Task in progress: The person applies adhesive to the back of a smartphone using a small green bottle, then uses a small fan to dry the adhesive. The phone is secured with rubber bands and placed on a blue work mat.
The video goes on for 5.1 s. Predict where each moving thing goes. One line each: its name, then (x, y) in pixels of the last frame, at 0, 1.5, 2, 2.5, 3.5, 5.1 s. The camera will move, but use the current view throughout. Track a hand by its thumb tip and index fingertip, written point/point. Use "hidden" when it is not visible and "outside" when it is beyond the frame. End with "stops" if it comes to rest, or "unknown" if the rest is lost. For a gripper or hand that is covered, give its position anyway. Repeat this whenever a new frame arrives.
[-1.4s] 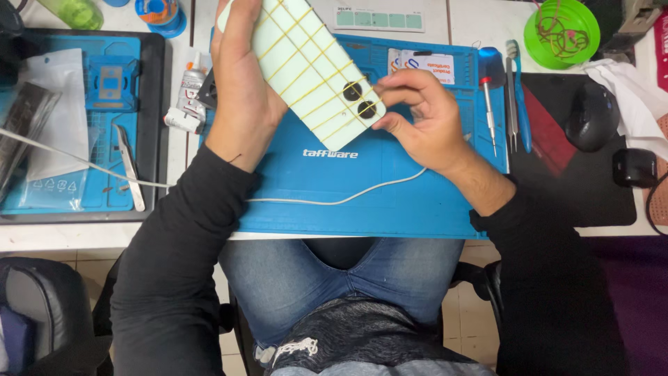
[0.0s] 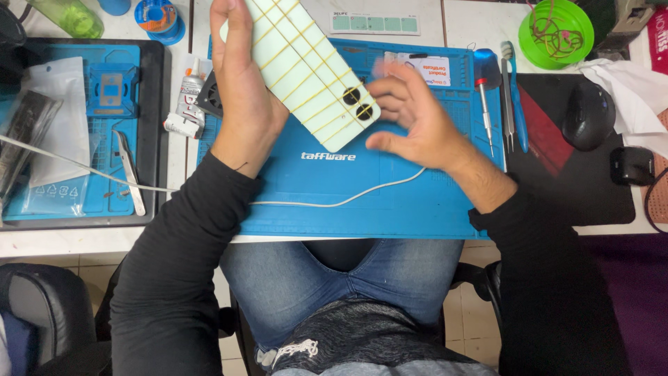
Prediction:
pale green smartphone: (303, 68) (352, 105) (347, 103) (346, 105) (278, 55) (318, 79)
left hand: (232, 7)/outside (360, 72)/(341, 52) (355, 66)/(335, 51) (361, 64)/(350, 46) outside (322, 35)/(303, 14)

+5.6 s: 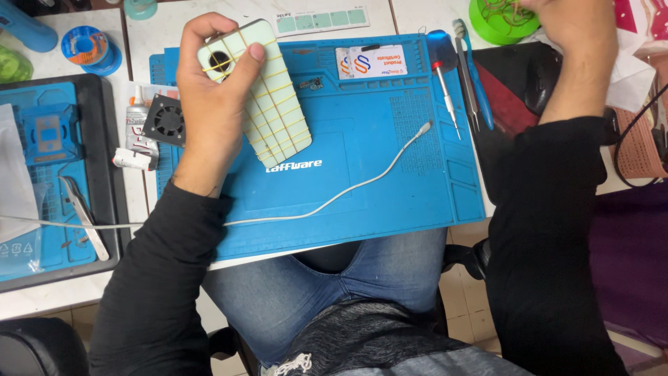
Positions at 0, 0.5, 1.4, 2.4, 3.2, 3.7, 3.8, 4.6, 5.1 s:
pale green smartphone: (259, 92) (261, 94) (300, 157) (237, 92) (281, 105) (396, 55) (449, 37) (437, 46) (440, 47)
white charging cable: (276, 219) (276, 219) (276, 219) (276, 219) (276, 219) (276, 219) (276, 219) (177, 249) (360, 196)
yellow rubber band: hidden hidden (329, 85) (260, 79) hidden hidden hidden hidden hidden
left hand: (259, 50)/(233, 35) (267, 56)/(240, 38) (308, 104)/(320, 79) (160, 30)/(170, 13) (199, 40)/(229, 31) (301, 28)/(300, 12) (370, 83)/(355, 60) (405, 126)/(414, 122) (399, 121)/(407, 127)

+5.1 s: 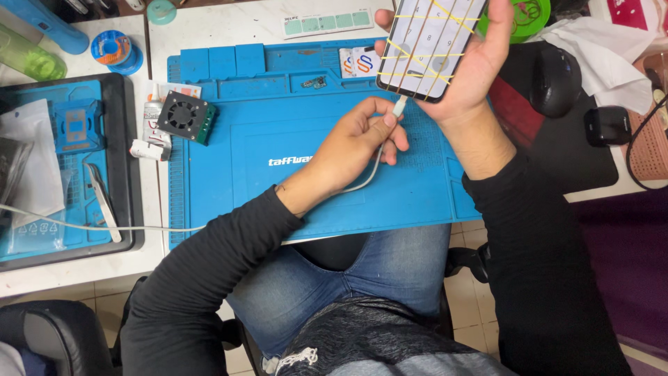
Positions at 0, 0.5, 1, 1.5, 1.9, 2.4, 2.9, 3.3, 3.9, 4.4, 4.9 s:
pale green smartphone: (428, 42) (411, 49) (396, 53) (369, 69) (352, 72) (344, 72) (338, 67) (327, 61) (325, 60) (326, 59) (309, 75)
white charging cable: (355, 188) (360, 187) (346, 198) (300, 211) stops
left hand: (390, 115)/(400, 121) (389, 121)/(395, 123) (386, 121)/(391, 124) (326, 99)/(346, 64) (316, 93)/(338, 64) (311, 91)/(332, 66) (303, 89)/(325, 60) (289, 81)/(311, 51) (290, 81)/(310, 50) (290, 79)/(311, 50) (241, 35)/(246, 1)
right hand: outside (452, 6)/(416, 5) (424, 11)/(424, 1) (383, 60)/(380, 14) (367, 81)/(367, 16) (357, 106)/(367, 16) (369, 76)/(353, 22) (366, 80)/(363, 22) (352, 98)/(361, 22) (365, 80)/(362, 20) (355, 94)/(342, 40)

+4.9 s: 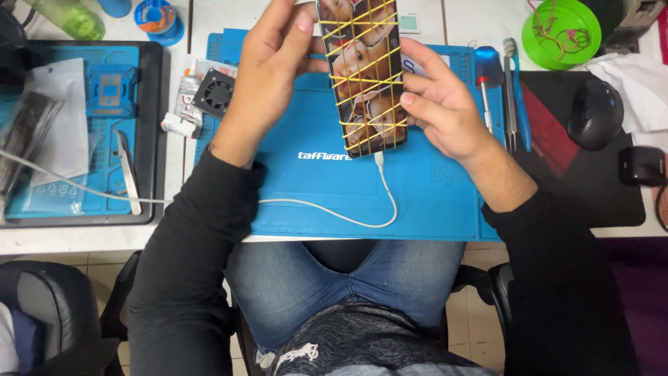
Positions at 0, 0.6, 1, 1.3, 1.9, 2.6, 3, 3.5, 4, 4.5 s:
pale green smartphone: (364, 73) (354, 80) (351, 86) (349, 87) (371, 88) (400, 91) (427, 61) (387, 80) (371, 96) (365, 134)
left hand: (307, 22)/outside (306, 32)/outside (305, 43)/(324, 6) (304, 45)/(326, 12) (320, 43)/(336, 8) (338, 57)/(349, 22) (375, 98)/(381, 60) (387, 114)/(389, 67) (360, 84)/(376, 63) (351, 92)/(380, 101)
right hand: (406, 99)/(401, 42) (397, 113)/(394, 56) (394, 119)/(391, 64) (394, 120)/(390, 65) (426, 89)/(391, 51) (437, 78)/(369, 75) (459, 66)/(405, 48) (413, 82)/(411, 46) (400, 89)/(392, 70) (267, 108)/(190, 86)

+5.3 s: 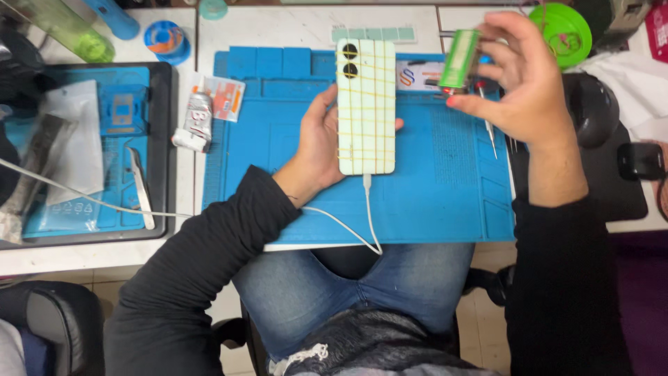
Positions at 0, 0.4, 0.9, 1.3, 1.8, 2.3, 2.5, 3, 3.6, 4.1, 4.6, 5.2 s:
pale green smartphone: (366, 107) (364, 100) (364, 103) (364, 105) (382, 100) (393, 135) (387, 128) (382, 121) (376, 115) (382, 113) (394, 141) (386, 125)
small black and green fan: (462, 63) (413, 54) (455, 83) (398, 168) (374, 153) (407, 73) (419, 57) (447, 54) (433, 152) (370, 178) (399, 70) (454, 37)
left hand: (334, 87)/(387, 90) (329, 78)/(385, 76) (329, 80)/(386, 77) (331, 81)/(388, 83) (349, 96)/(392, 107) (361, 106)/(413, 117) (357, 102)/(408, 107) (352, 97)/(404, 99) (342, 93)/(394, 97) (350, 98)/(399, 104) (366, 112)/(413, 125) (355, 100)/(408, 103)
right hand: (451, 99)/(482, 18) (417, 93)/(396, 52) (446, 130)/(423, 99) (413, 208)/(381, 188) (379, 196)/(350, 181) (393, 112)/(383, 69) (403, 96)/(394, 49) (439, 92)/(420, 56) (441, 194)/(407, 164) (384, 216)/(355, 203) (393, 114)/(373, 79) (442, 71)/(436, 36)

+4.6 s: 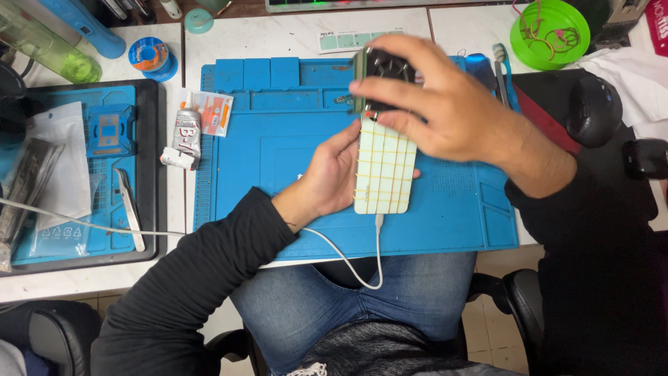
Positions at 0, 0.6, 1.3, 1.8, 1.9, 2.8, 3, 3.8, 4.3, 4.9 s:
pale green smartphone: (386, 151) (376, 136) (365, 126) (367, 127) (370, 127) (380, 139) (374, 135) (367, 131) (376, 128) (387, 176)
small black and green fan: (384, 81) (440, 45) (423, 159) (370, 201) (361, 197) (417, 32) (429, 44) (412, 176) (363, 198) (381, 114)
left hand: (355, 123)/(405, 134) (343, 112)/(398, 112) (328, 105)/(379, 106) (334, 105)/(389, 105) (337, 109)/(388, 111) (347, 115)/(402, 116) (342, 111)/(397, 111) (333, 109)/(384, 111) (343, 113)/(391, 117) (353, 124)/(402, 132)
right hand: (380, 127)/(356, 93) (429, 80)/(421, 44) (430, 197)/(402, 178) (383, 241)/(360, 223) (372, 237)/(347, 216) (398, 74)/(389, 55) (417, 84)/(408, 62) (421, 211)/(400, 201) (375, 227)/(349, 213) (373, 144)/(352, 110)

